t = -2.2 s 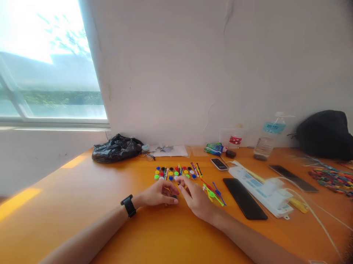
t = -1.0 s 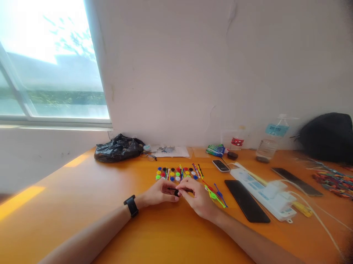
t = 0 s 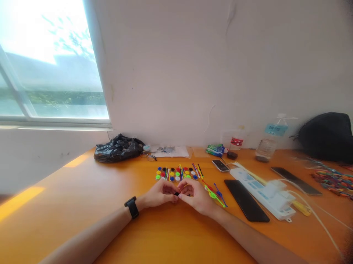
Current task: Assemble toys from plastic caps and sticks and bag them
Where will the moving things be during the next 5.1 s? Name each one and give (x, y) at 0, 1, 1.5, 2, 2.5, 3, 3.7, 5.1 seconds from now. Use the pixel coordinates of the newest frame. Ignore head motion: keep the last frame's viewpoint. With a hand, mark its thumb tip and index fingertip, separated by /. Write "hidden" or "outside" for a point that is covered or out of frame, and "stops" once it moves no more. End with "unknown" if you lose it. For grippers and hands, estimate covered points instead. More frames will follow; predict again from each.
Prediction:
black plastic cap: (177, 194) hidden hidden (173, 207) stops
black plastic arrow stick: (178, 194) (186, 205) (180, 206) (174, 207) (171, 206) stops
yellow cap-and-stick toy: (212, 194) (212, 194) (200, 204) (190, 210) stops
green cap-and-stick toy: (213, 195) (213, 195) (192, 197) (183, 200) (178, 200) stops
red cap-and-stick toy: (211, 188) (194, 192) (186, 194) (182, 195) (178, 195) (172, 196) stops
white cap-and-stick toy: hidden (203, 198) (192, 204) (182, 207) stops
clear zip plastic bag: (199, 153) (199, 153) (199, 153) (199, 153) (199, 153) (195, 150) (187, 144) (167, 148)
left hand: (181, 200)/(183, 197) (186, 206)/(186, 205) (187, 208)/(184, 202) (188, 220)/(191, 190) (187, 213)/(191, 204) (184, 198)/(187, 183) (183, 140)/(178, 131) (174, 139)/(171, 141)
right hand: (179, 195)/(179, 191) (201, 174)/(211, 180) (193, 208)/(188, 197) (187, 196)/(187, 199) (192, 163)/(190, 163) unknown

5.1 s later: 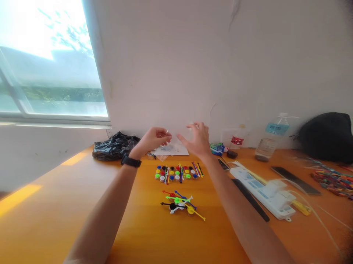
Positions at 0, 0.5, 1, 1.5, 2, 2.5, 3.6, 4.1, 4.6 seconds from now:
clear zip plastic bag: (168, 147) (169, 148) (170, 146) (173, 145) (170, 147) (171, 145) (171, 154) (173, 162) (164, 158)
left hand: (175, 138)/(172, 139) (178, 138)/(175, 140) (176, 134)/(175, 133) (167, 134)/(170, 131) (171, 140)/(174, 137) (173, 143)/(177, 131) (169, 156)/(179, 153) (177, 176)/(182, 168) (163, 169)/(166, 160)
right hand: (179, 135)/(186, 129) (171, 140)/(170, 142) (174, 136)/(173, 135) (185, 136)/(183, 130) (180, 146)/(172, 146) (177, 136)/(176, 138) (180, 160)/(170, 152) (178, 169)/(175, 161) (178, 167)/(176, 160)

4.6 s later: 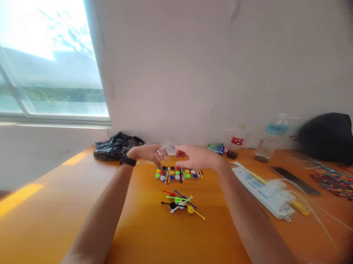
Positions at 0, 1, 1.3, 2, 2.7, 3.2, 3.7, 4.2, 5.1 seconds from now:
black plastic cap: (173, 205) (173, 205) (173, 205) (173, 205) (173, 205) (173, 205) (167, 189) hidden hidden
black plastic arrow stick: (171, 205) (171, 205) (171, 205) (171, 205) (171, 205) (171, 205) (166, 188) (180, 151) (178, 154)
green cap-and-stick toy: (178, 199) (174, 191) (172, 184) (180, 132) (161, 157) (156, 157) (154, 157) (153, 160) hidden
red cap-and-stick toy: (173, 194) (168, 184) (167, 177) (187, 127) hidden hidden hidden hidden hidden
blue cap-and-stick toy: (184, 198) (184, 198) (184, 198) (184, 198) (184, 198) (180, 195) (177, 193) (186, 155) (184, 154)
white cap-and-stick toy: (181, 206) (181, 206) (181, 206) (181, 206) (181, 206) (181, 206) (176, 195) (190, 159) (181, 157)
clear zip plastic bag: (163, 158) (159, 152) (158, 152) (160, 146) (162, 146) (159, 148) (158, 148) (159, 152) (170, 161)
left hand: (163, 169)/(166, 160) (160, 165)/(168, 152) (159, 164)/(169, 151) (165, 158)/(174, 145) (164, 156)/(178, 144) (161, 154)/(172, 142) (161, 154)/(171, 143) (162, 159)/(173, 149) (174, 169)/(180, 165)
right hand: (177, 166)/(176, 160) (171, 194)/(168, 187) (170, 184)/(167, 180) (183, 128)/(186, 126) (180, 134)/(181, 137) (179, 220)/(165, 200) (168, 203)/(168, 194) (186, 160)/(181, 159) (182, 160)/(175, 156)

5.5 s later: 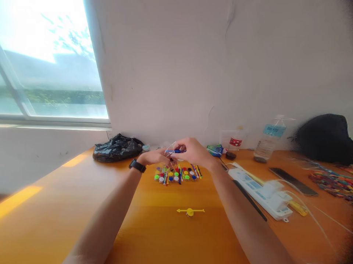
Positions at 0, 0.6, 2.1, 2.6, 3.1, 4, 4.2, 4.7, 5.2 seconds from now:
black plastic arrow stick: hidden hidden hidden (162, 159) (166, 165) (175, 152) (177, 150) (169, 151) hidden
yellow cap-and-stick toy: (190, 212) (190, 212) (180, 131) (172, 151) (178, 158) (185, 145) (184, 146) (181, 147) (182, 163)
green cap-and-stick toy: hidden hidden (165, 166) (167, 169) (172, 176) (173, 158) (184, 161) (174, 163) (185, 176)
red cap-and-stick toy: hidden hidden (165, 160) (169, 165) (173, 171) (175, 155) (184, 157) (175, 158) (187, 170)
blue cap-and-stick toy: (178, 152) hidden hidden hidden hidden (181, 154) (190, 155) (181, 155) hidden
white cap-and-stick toy: (172, 154) (173, 157) (164, 156) (169, 159) (173, 166) hidden hidden hidden hidden
clear zip plastic bag: (168, 163) (166, 161) (165, 154) (167, 160) (171, 165) (176, 151) (184, 152) (176, 153) (184, 166)
left hand: (171, 166)/(176, 160) (169, 163)/(173, 159) (162, 152)/(182, 141) (163, 150)/(182, 144) (169, 150)/(181, 147) (179, 137)/(183, 140) (178, 135)/(179, 138) (174, 135)/(171, 138) (168, 145)/(168, 142)
right hand: (171, 155)/(172, 154) (176, 152)/(174, 154) (187, 127)/(185, 127) (172, 154)/(176, 153) (175, 154)/(178, 151) (190, 143)/(191, 144) (189, 138)/(192, 138) (188, 137)/(189, 138) (183, 146)/(185, 147)

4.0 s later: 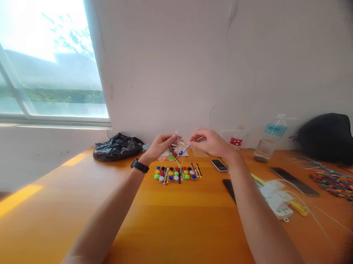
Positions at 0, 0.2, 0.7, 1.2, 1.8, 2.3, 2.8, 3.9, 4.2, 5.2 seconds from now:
yellow cap-and-stick toy: (184, 144) (183, 145) (181, 146) (182, 163) hidden hidden (177, 162) (176, 155) (175, 152) (173, 151)
green cap-and-stick toy: (172, 158) (183, 160) (174, 162) (185, 175) (176, 175) (176, 171) (176, 171) (173, 169) (172, 163) (174, 165)
red cap-and-stick toy: (175, 155) (184, 156) (174, 157) (186, 169) hidden hidden hidden (175, 166) (175, 164) (174, 159)
blue cap-and-stick toy: (181, 153) (190, 154) (181, 154) hidden hidden hidden hidden hidden hidden (184, 159)
clear zip plastic bag: (175, 150) (183, 151) (175, 152) (184, 165) (176, 163) (176, 160) (175, 160) (175, 160) (174, 158) (176, 152)
left hand: (178, 136)/(183, 139) (178, 134)/(178, 137) (173, 134)/(171, 137) (167, 144)/(168, 141) (170, 153)/(174, 144) (173, 151)/(169, 155) (172, 149)/(176, 141) (175, 150)/(170, 151) (176, 148)/(174, 149) (171, 135)/(171, 133)
right hand: (189, 142)/(191, 144) (189, 137)/(192, 137) (188, 136)/(189, 137) (183, 145)/(184, 147) (177, 144)/(180, 147) (180, 144)/(181, 143) (179, 146)/(180, 150) (179, 148)/(180, 150) (179, 146)/(180, 150) (186, 137)/(186, 138)

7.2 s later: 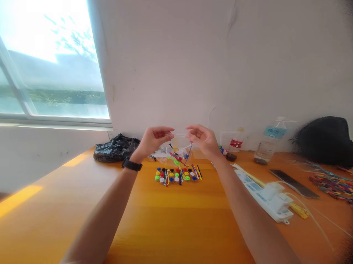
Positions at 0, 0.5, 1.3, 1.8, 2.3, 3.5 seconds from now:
yellow cap-and-stick toy: (175, 149) (175, 149) (174, 150) (177, 153) (175, 155) (165, 148)
green cap-and-stick toy: (177, 161) (180, 166) (178, 166) (177, 167) (177, 170) (164, 163)
red cap-and-stick toy: (179, 158) (179, 160) (180, 160) (180, 162) (178, 164) (166, 158)
blue cap-and-stick toy: (186, 156) (188, 160) (188, 158) (188, 160) (187, 163) (173, 158)
clear zip plastic bag: (179, 149) (180, 154) (179, 152) (180, 155) (178, 159) (167, 153)
left hand: (176, 137)/(175, 131) (178, 141)/(178, 140) (173, 138)/(173, 138) (179, 143)/(178, 141) (178, 146)/(175, 148) (167, 142)/(164, 145)
right hand: (188, 136)/(185, 131) (183, 140)/(182, 142) (191, 137)/(187, 135) (182, 141)/(182, 140) (182, 145)/(182, 150) (180, 145)/(177, 141)

